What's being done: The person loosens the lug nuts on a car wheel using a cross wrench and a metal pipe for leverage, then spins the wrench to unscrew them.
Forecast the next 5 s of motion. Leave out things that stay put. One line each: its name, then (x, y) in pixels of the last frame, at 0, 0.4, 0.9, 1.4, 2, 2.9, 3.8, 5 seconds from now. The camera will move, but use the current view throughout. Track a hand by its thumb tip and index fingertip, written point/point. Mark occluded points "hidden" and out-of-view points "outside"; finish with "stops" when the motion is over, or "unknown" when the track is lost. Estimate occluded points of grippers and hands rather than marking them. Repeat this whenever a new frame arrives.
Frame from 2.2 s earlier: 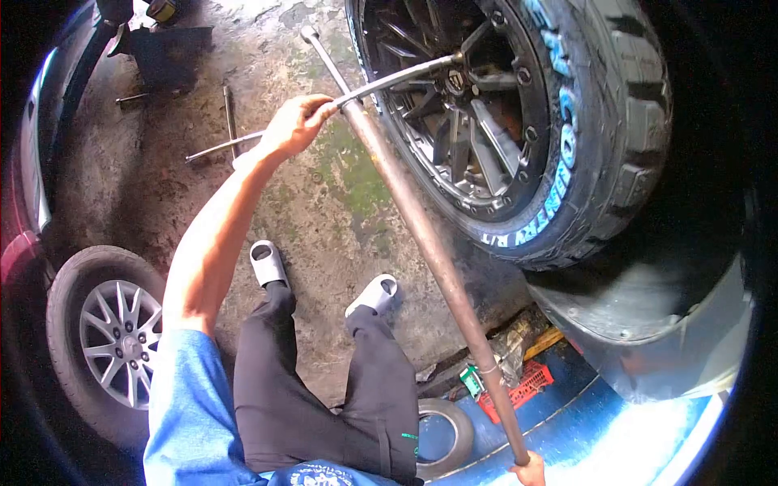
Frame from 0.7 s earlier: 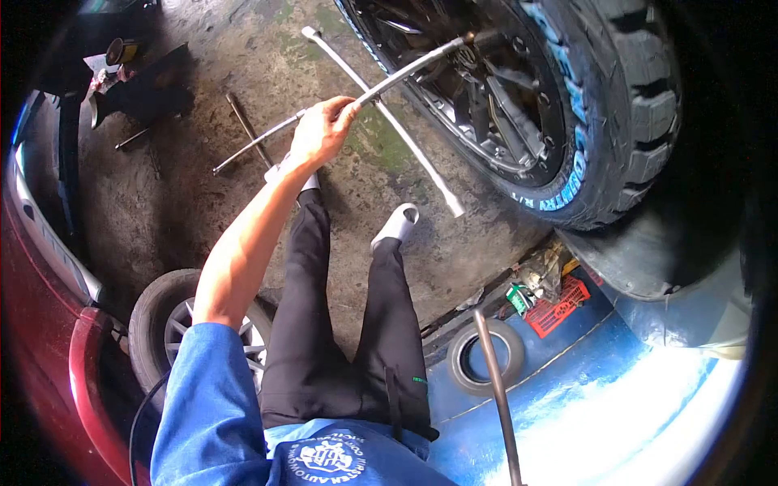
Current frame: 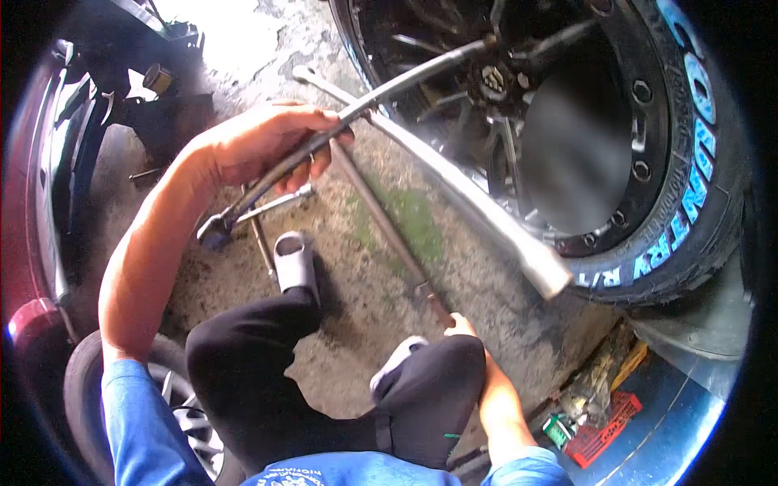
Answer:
large steel cross wrench: (362, 108) (351, 111) (371, 126) (391, 127) (327, 120) (369, 136) (401, 146) (353, 92)
long rusty metal pipe: (394, 237) (378, 215) stops
left hand: (335, 118)/(348, 143) (331, 127)/(348, 147) (333, 152)/(357, 150) (345, 160)/(352, 136) (338, 129)/(362, 140) (382, 139)/(425, 154) (394, 128)/(418, 96) (372, 63)/(421, 61)
right hand: (448, 330)/(451, 315) (566, 292)/(540, 216) (457, 261)/(470, 247) (398, 199)/(403, 196) (468, 160)/(524, 94) (497, 168)/(583, 175) (393, 176)/(397, 172) (400, 149)/(433, 119)

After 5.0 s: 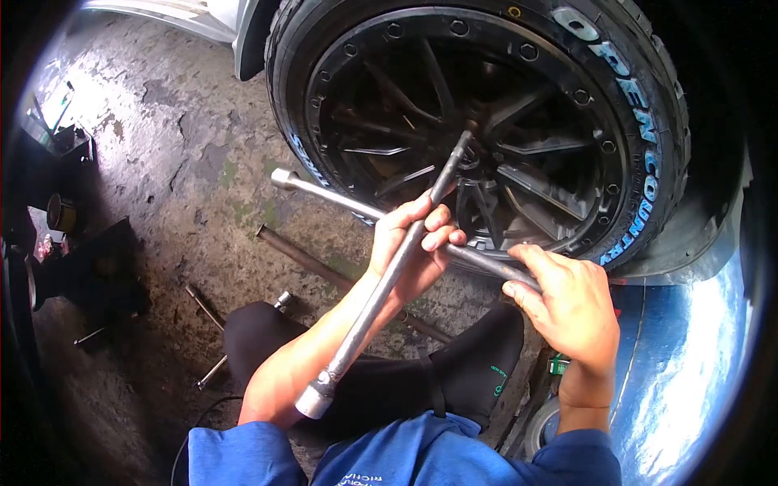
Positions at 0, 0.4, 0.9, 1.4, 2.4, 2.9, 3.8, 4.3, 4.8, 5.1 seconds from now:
large steel cross wrench: (419, 231) (434, 234) (429, 237) (432, 239) (424, 235) (417, 231) (421, 237) (433, 237) (421, 260) (427, 248)
left hand: (426, 196)/(457, 180) (442, 195)/(464, 182) (440, 197)/(457, 180) (438, 198)/(454, 176) (429, 197)/(448, 187) (421, 194)/(443, 170) (423, 227)/(441, 252) (442, 229)/(434, 277) (431, 255)/(451, 261) (438, 251)/(444, 261)
right hand: (516, 287)/(526, 258) (542, 294)/(557, 275) (550, 288)/(560, 282) (588, 264)/(592, 263) (564, 270)/(571, 264) (577, 273)/(578, 268) (603, 278)/(607, 269) (617, 267)/(624, 262) (540, 317)/(552, 298) (509, 308)/(523, 294)

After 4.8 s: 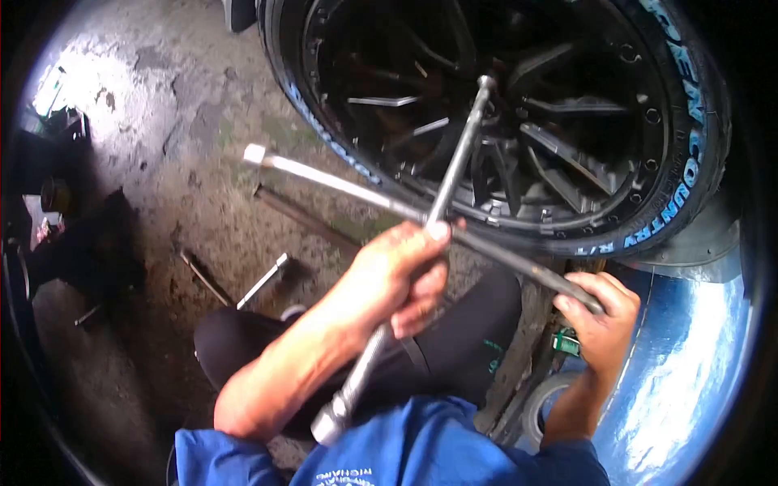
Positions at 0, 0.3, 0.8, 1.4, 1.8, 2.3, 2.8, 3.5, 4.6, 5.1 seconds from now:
large steel cross wrench: (433, 225) (439, 211) (438, 203) (441, 201) (431, 198) (426, 184) (432, 195) (443, 199) (438, 200) (434, 188)
left hand: (446, 220)/(469, 229) (455, 216)/(460, 227) (458, 228)/(440, 200) (436, 226)/(437, 174) (425, 218)/(430, 165) (431, 219)/(471, 134) (443, 233)/(407, 185) (481, 198)/(466, 139) (484, 199)/(468, 139) (463, 189)/(452, 128)
right hand: (564, 302)/(579, 282) (529, 286)/(545, 272) (381, 209)/(382, 206) (296, 118)/(273, 94) (507, 252)/(486, 240) (456, 243)/(470, 250) (472, 247)/(491, 251) (474, 242)/(484, 245) (468, 244)/(479, 242) (453, 235)/(466, 231)

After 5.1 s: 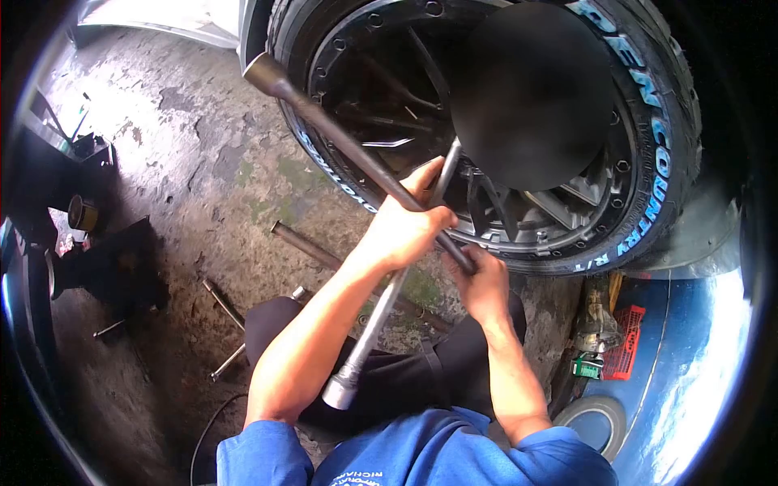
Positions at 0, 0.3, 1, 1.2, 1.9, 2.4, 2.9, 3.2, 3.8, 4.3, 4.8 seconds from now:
large steel cross wrench: (424, 217) (424, 218) (419, 255) (430, 254) (426, 228) (421, 229) (409, 235) (421, 225) (421, 221) (423, 226) (411, 227)
left hand: (445, 215)/(435, 163) (447, 219)/(442, 179) (448, 273)/(440, 210) (445, 264)/(434, 202) (424, 231)/(437, 172) (399, 253)/(399, 211) (410, 216)/(431, 220) (438, 198)/(460, 183) (447, 198)/(444, 157) (444, 195)/(441, 155) (429, 188)/(433, 152)
right hand: (446, 260)/(459, 256) (446, 258)/(456, 255) (424, 289)/(431, 274) (515, 299)/(513, 236) (500, 295)/(510, 284) (484, 286)/(495, 287) (495, 295)/(508, 286) (503, 297)/(516, 287) (453, 282)/(468, 281) (446, 277)/(464, 280) (438, 269)/(451, 264)

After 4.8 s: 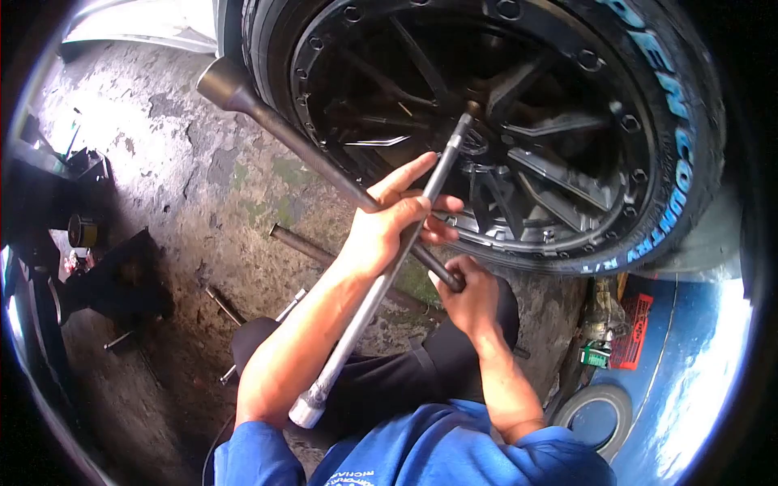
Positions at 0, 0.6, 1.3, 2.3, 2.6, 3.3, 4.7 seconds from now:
large steel cross wrench: (407, 238) (428, 241) (409, 238) (425, 244) (423, 246) (407, 235) (425, 260)
left hand: (423, 203)/(428, 157) (449, 221)/(449, 163) (422, 268)/(409, 231) (355, 125)/(358, 108) (355, 130)/(355, 114) (390, 209)/(376, 184) (432, 298)/(433, 291)
right hand: (438, 276)/(452, 271) (467, 270)/(482, 289) (450, 279)/(467, 285) (437, 266)/(459, 280) (437, 266)/(460, 280) (421, 265)/(444, 268) (461, 293)/(479, 282)

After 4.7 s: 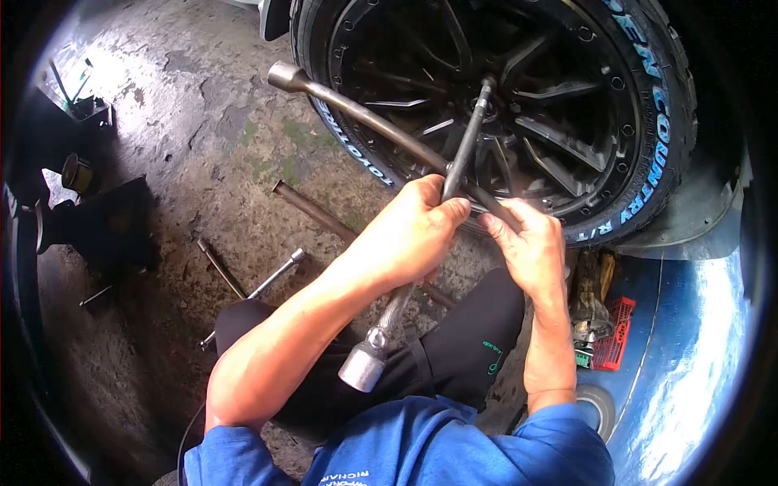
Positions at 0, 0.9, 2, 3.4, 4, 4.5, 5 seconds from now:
large steel cross wrench: (455, 177) (443, 161) (437, 154) (445, 178) (453, 152) (434, 152) (455, 159)
left hand: (468, 200)/(463, 204) (458, 177)/(455, 190) (304, 262)/(309, 272) (437, 152)/(463, 191) (480, 138)/(495, 134) (451, 152)/(479, 130) (470, 145)/(491, 161)
right hand: (485, 215)/(498, 212) (475, 210)/(477, 163) (471, 178)/(471, 162) (379, 314)/(359, 313) (372, 295)/(370, 278) (323, 274)/(336, 272) (349, 296)/(373, 278)

